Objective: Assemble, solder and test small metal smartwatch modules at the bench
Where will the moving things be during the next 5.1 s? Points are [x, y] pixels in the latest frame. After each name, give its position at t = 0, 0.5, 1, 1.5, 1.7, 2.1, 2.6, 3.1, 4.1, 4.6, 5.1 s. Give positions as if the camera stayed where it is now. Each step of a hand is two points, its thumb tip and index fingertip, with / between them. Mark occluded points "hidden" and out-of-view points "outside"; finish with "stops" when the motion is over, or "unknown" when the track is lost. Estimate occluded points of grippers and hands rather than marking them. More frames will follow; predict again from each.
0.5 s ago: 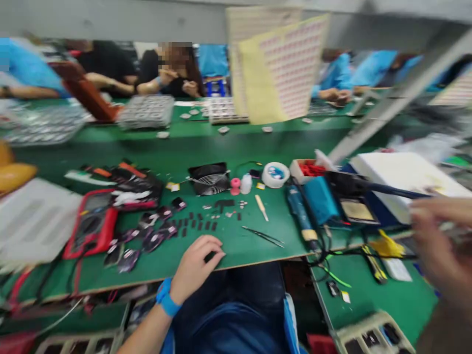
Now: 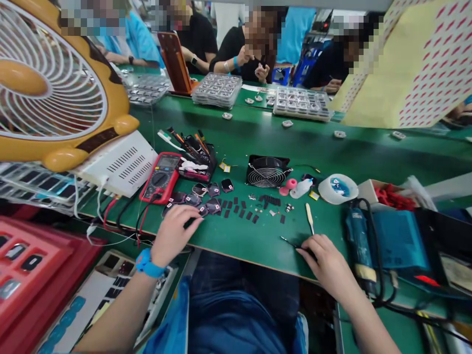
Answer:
purple-edged smartwatch module with battery: [212, 206] [213, 208] [211, 202] [256, 238] [256, 240] [255, 250] [255, 248] [255, 250] [256, 257] [257, 256] [261, 247]
black tweezers: [295, 247] [293, 243] [294, 243] [299, 239] [299, 239] [299, 239] [295, 236] [319, 251] [284, 277] [285, 283] [291, 275]
left hand: [202, 218]/[201, 220] [213, 211]/[214, 205] [209, 201]/[213, 197] [254, 233]/[256, 227] [250, 241]/[261, 235] [256, 262]/[262, 236] [258, 255]/[261, 232] [257, 261]/[258, 246] [261, 269]/[254, 256] [259, 266]/[254, 257] [252, 253]/[261, 251]
right hand: [298, 248]/[303, 254] [295, 246]/[297, 248] [298, 245]/[297, 247] [270, 255]/[270, 250] [257, 260]/[256, 247] [268, 246]/[259, 239] [301, 239]/[305, 247] [294, 251]/[294, 252] [266, 270]/[261, 271] [264, 268]/[257, 267] [268, 263]/[262, 261]

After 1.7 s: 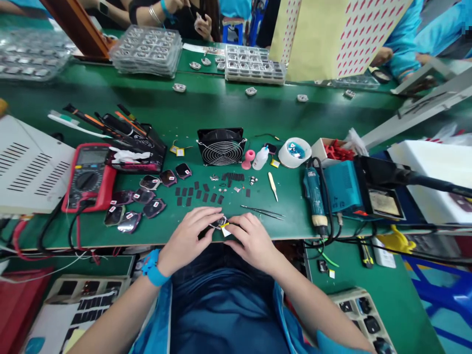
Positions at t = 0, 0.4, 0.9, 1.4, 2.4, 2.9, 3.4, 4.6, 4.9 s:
purple-edged smartwatch module with battery: [221, 223] [220, 233] [221, 231] [222, 233] [224, 239] [224, 238] [225, 230] [228, 228] [230, 226]
black tweezers: [262, 211] [262, 211] [258, 209] [279, 218] [249, 250] [251, 255] [253, 248] [255, 231] [262, 224]
left hand: [213, 227]/[224, 218] [223, 244]/[225, 218] [225, 237]/[223, 214] [224, 243]/[224, 228] [230, 248]/[223, 239] [227, 246]/[222, 240] [218, 237]/[227, 233] stops
right hand: [224, 242]/[221, 230] [232, 226]/[223, 222] [265, 210]/[269, 217] [257, 224]/[259, 224] [232, 250]/[228, 252] [231, 247]/[223, 250] [233, 242]/[226, 243] [237, 227]/[232, 229] [243, 221]/[239, 222]

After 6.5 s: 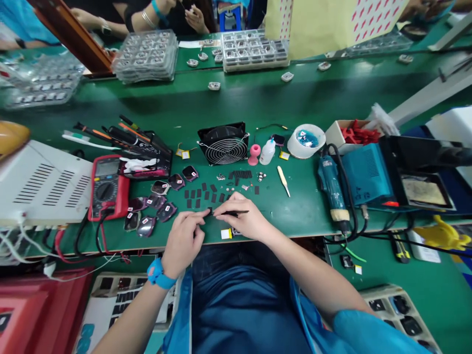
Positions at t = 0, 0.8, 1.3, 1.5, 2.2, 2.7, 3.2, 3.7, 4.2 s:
black tweezers: [231, 212] [267, 200] [273, 206] [273, 206] [271, 204] [289, 209] [260, 237] [261, 240] [262, 240]
left hand: [198, 225]/[206, 227] [229, 235]/[236, 227] [214, 231]/[219, 229] [212, 229]/[217, 223] [230, 238]/[233, 229] [227, 239]/[229, 241] stops
right hand: [213, 218]/[211, 220] [256, 215]/[259, 210] [234, 243]/[232, 238] [235, 243]/[230, 238] [273, 204]/[277, 209] [267, 218]/[270, 217] [239, 242]/[235, 243] [242, 243]/[237, 246] [243, 243]/[237, 247]

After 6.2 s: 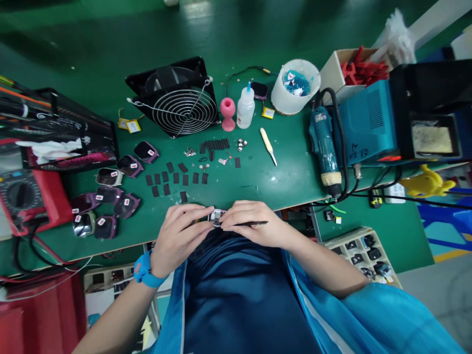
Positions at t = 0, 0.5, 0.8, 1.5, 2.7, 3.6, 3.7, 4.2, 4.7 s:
left hand: [210, 226]/[214, 225] [209, 226]/[213, 226] [209, 225]/[214, 226] [209, 226]/[214, 226] [211, 224]/[213, 227] [211, 227]/[210, 228] [211, 227]/[209, 230] stops

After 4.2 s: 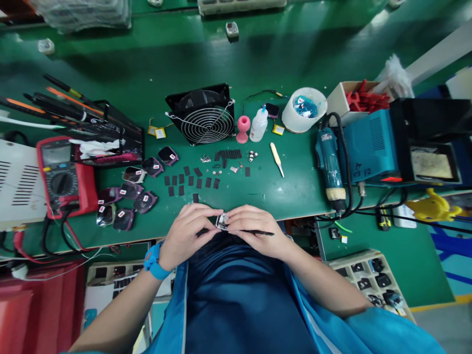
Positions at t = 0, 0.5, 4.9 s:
black tweezers: [251, 231] [249, 228] [272, 195]
left hand: [219, 227]/[215, 232] [219, 227]/[215, 233] [177, 242]/[178, 246]
right hand: [230, 234]/[224, 236] [228, 232]/[224, 235] [249, 214]/[245, 208]

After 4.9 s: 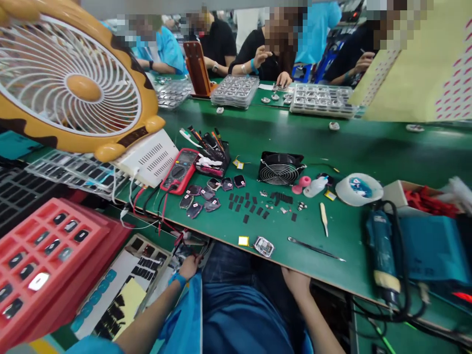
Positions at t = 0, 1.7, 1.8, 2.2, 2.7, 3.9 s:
red test probe: hidden [217, 243] [228, 227] [234, 229] [241, 236] [245, 234]
black test probe: hidden [319, 297] [347, 305] [303, 256] stops
left hand: [209, 246]/[207, 251] [233, 232]/[239, 220] [224, 224]/[234, 213] [249, 232]/[245, 226] [258, 240]/[260, 242] [261, 239]/[263, 242]
right hand: [282, 255]/[278, 248] [290, 286]/[283, 272] [330, 292]/[296, 253] [288, 250]/[282, 242] [279, 245]/[279, 247] [279, 248]/[279, 250]

